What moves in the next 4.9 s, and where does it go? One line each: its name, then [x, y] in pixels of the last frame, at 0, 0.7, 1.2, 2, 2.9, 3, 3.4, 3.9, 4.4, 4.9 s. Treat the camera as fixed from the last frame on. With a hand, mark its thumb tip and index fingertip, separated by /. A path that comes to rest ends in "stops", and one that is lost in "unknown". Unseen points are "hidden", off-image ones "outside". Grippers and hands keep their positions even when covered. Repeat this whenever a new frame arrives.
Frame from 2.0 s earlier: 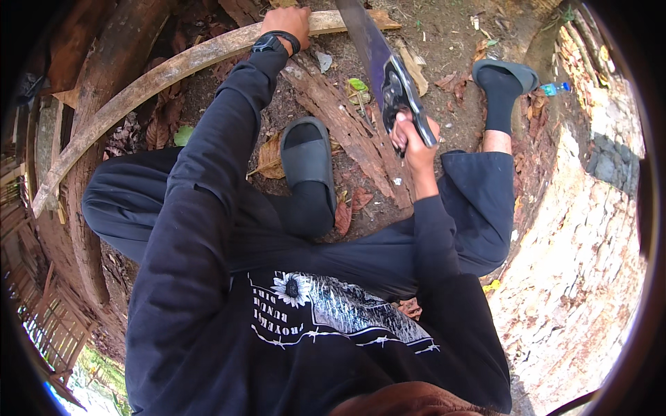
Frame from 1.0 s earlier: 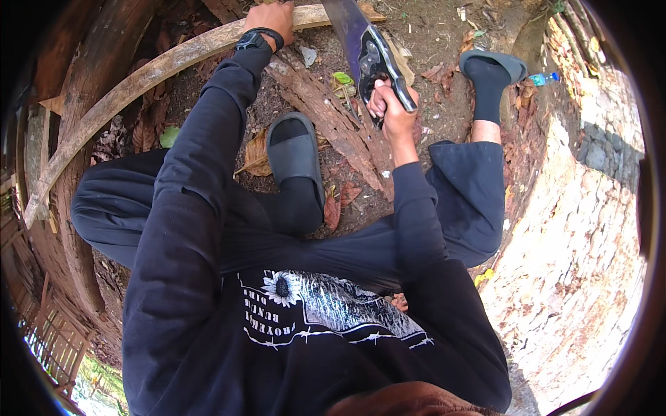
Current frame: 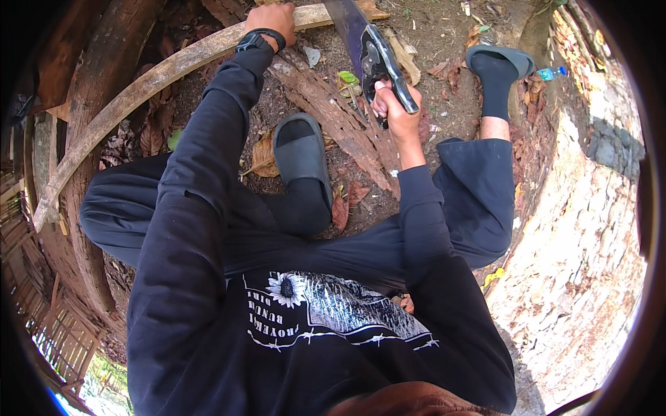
hand saw with black handle: [356, 36] [363, 49] [398, 117] [396, 110] [399, 117] [400, 117] [352, 31] [401, 117] [373, 67] [399, 121]
right hand: [376, 86]/[381, 96] [386, 103]/[390, 112] [425, 195]/[425, 201] [425, 190]/[429, 194] [426, 200]/[430, 205] [428, 200]/[432, 204] [376, 88]/[382, 95] [430, 204]/[432, 208] [403, 130]/[405, 137] [427, 202]/[429, 207]

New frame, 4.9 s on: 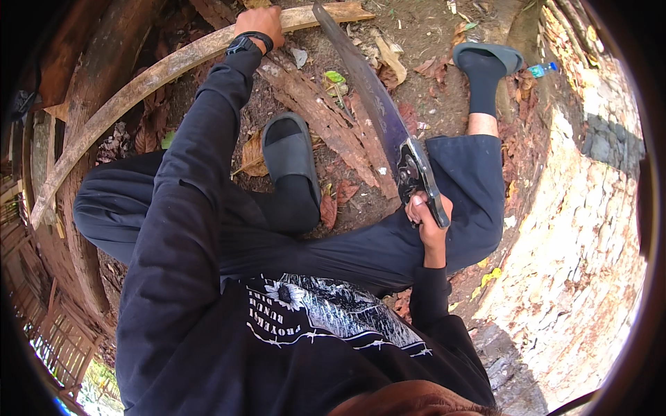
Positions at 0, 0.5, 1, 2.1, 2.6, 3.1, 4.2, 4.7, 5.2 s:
hand saw with black handle: [386, 119] [334, 26] [375, 91] [339, 32] [372, 94] [332, 20] [332, 23] [376, 89] [339, 34]
right hand: [416, 198]/[418, 204] [348, 79]/[354, 86] [403, 161]/[406, 168] [365, 90]/[369, 103] [401, 164]/[403, 170] [360, 75]/[364, 84] [352, 73]/[359, 81] [408, 159]/[408, 170] [363, 94]/[369, 101]

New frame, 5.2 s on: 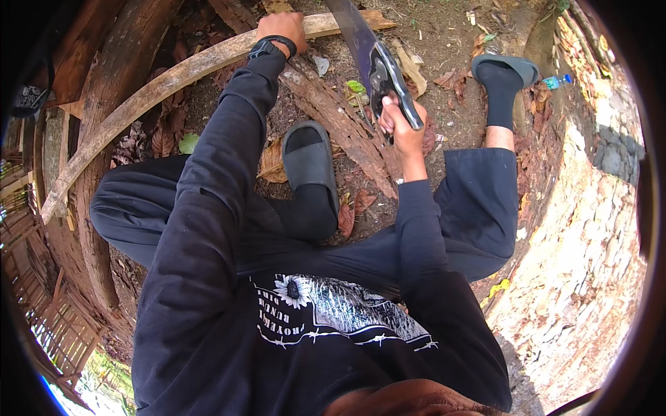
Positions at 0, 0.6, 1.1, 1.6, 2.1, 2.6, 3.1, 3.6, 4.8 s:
hand saw with black handle: [361, 44] [360, 41] [399, 112] [354, 31] [391, 92] [363, 47] [360, 45] [385, 94] [377, 78]
long narrow wooden plank: [168, 81] [169, 80] [169, 81] [165, 81] [168, 84] [187, 73] [189, 75] [178, 78] [164, 84]
right hand: [384, 105]/[389, 112] [387, 100]/[391, 110] [426, 187]/[429, 194] [377, 87]/[384, 97] [422, 163]/[424, 170] [384, 111]/[389, 120] [375, 99]/[376, 109] [406, 158]/[411, 167] [394, 144]/[392, 147]

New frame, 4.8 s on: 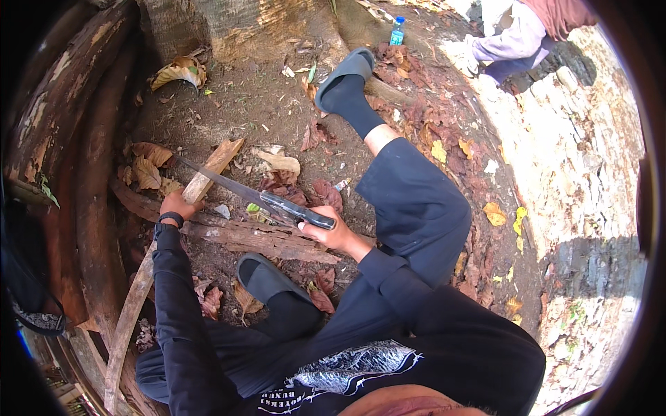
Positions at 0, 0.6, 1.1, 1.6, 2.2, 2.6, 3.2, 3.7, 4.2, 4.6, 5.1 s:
long narrow wooden plank: [140, 286] [146, 280] [147, 281] [160, 250] [163, 240] [162, 242] [155, 258] [152, 273] [145, 285] stops
right hand: [301, 229]/[304, 231] [305, 226]/[311, 231] [304, 225]/[312, 230] [299, 227]/[309, 233] [296, 228]/[304, 234] [295, 226]/[303, 231] [294, 229]/[302, 231] [301, 234]/[306, 236] [311, 232]/[318, 233] [316, 237]/[323, 238] [325, 236]/[331, 237]

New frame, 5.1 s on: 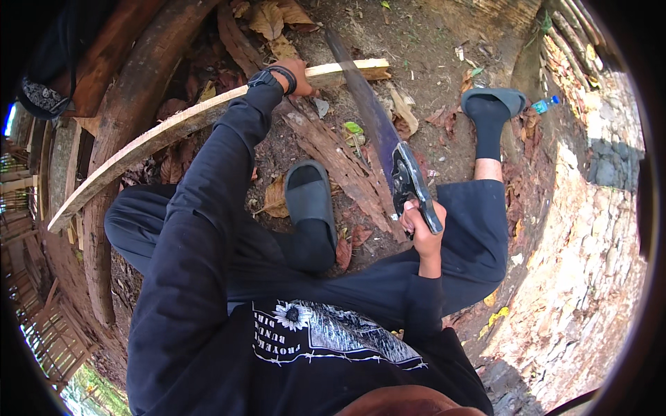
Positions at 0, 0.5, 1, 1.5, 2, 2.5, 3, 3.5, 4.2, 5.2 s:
hand saw with black handle: [382, 131] [385, 137] [385, 144] [364, 97] [385, 131] [372, 115] [369, 104] [395, 161] [370, 114] [391, 171]
left hand: [317, 95]/[301, 72] [303, 88]/[300, 79] [300, 84]/[298, 70] [298, 84]/[299, 71] [302, 84]/[300, 78] [303, 87]/[300, 80] [304, 86]/[302, 78] [304, 88]/[300, 77] [303, 88]/[298, 78] [283, 84]/[286, 77]
right hand: [409, 206]/[412, 212] [409, 200]/[413, 211] [404, 212]/[407, 218] [384, 151]/[388, 160] [409, 191]/[412, 201] [388, 184]/[395, 192] [391, 164]/[396, 176] [417, 226]/[418, 233] [387, 174]/[392, 184] [416, 244]/[418, 245]

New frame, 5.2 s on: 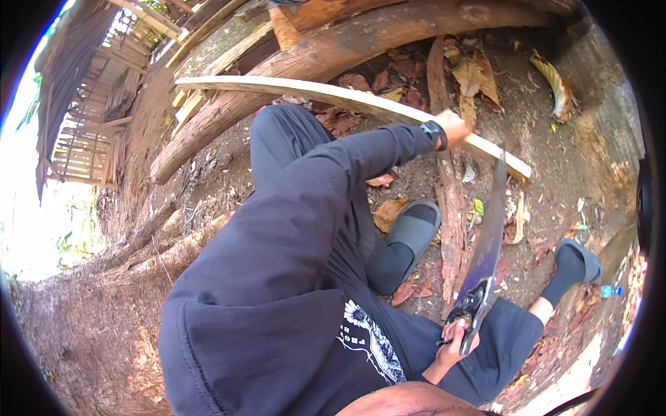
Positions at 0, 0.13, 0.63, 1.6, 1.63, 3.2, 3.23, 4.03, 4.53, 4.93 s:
hand saw with black handle: [485, 255] [476, 244] [470, 231] [472, 230] [472, 230] [479, 172] [478, 172] [479, 173] [489, 167] [482, 174]
long narrow wooden plank: [349, 98] [331, 93] [339, 94] [339, 95] [339, 97] [355, 96] [355, 97] [350, 96] [365, 100] [364, 99]
left hand: [450, 135]/[454, 130] [431, 127]/[439, 118] [441, 130]/[442, 118] [439, 127]/[438, 118] stops
right hand: [461, 323]/[462, 325] [453, 308]/[454, 313] [450, 299]/[448, 308] [457, 284]/[455, 292] [458, 288]/[455, 296] [455, 213]/[452, 220] [453, 211]/[450, 218] [454, 211]/[451, 215] [468, 206]/[465, 212] [456, 209]/[453, 218]

